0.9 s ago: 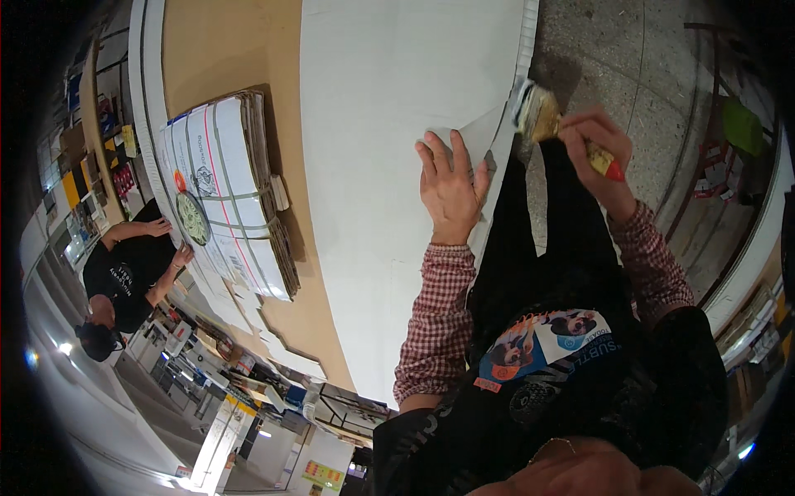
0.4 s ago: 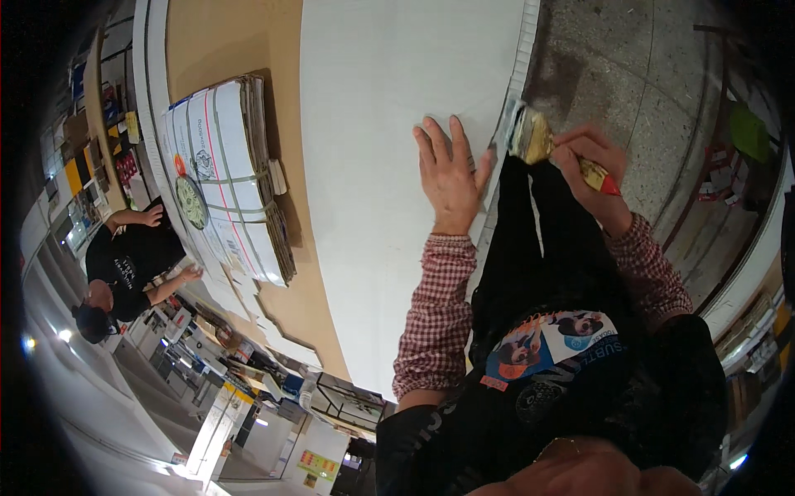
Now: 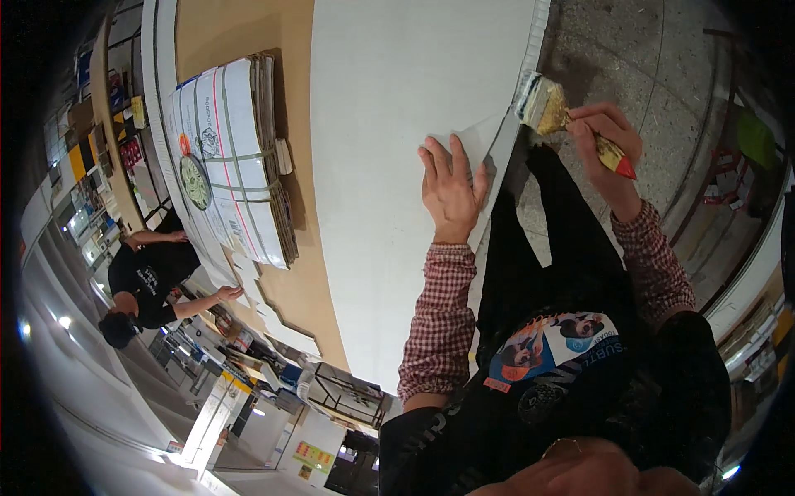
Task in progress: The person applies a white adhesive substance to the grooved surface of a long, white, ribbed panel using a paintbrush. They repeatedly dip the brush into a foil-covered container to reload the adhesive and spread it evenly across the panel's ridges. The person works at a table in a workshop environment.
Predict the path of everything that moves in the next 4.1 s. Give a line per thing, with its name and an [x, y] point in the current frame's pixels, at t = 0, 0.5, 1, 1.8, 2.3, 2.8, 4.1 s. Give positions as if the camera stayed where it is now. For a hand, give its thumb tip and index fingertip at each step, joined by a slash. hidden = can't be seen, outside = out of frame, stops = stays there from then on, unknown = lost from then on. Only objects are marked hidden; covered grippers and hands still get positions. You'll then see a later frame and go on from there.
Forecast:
paintbrush with red-tipped wooden handle: [564, 117] [547, 153] [547, 175] [527, 241] [517, 252] [527, 260] [551, 255]
left hand: [480, 164]/[453, 138] [476, 158]/[456, 136] [481, 205]/[446, 179] [477, 224]/[442, 202] [455, 229]/[442, 209] [474, 242]/[439, 223] [455, 246]/[439, 227]
right hand: [575, 126]/[574, 128] [557, 168]/[557, 169] [555, 189]/[554, 188] [538, 243]/[537, 244] [525, 255]/[526, 255] [537, 265]/[536, 262] [572, 259]/[563, 251]

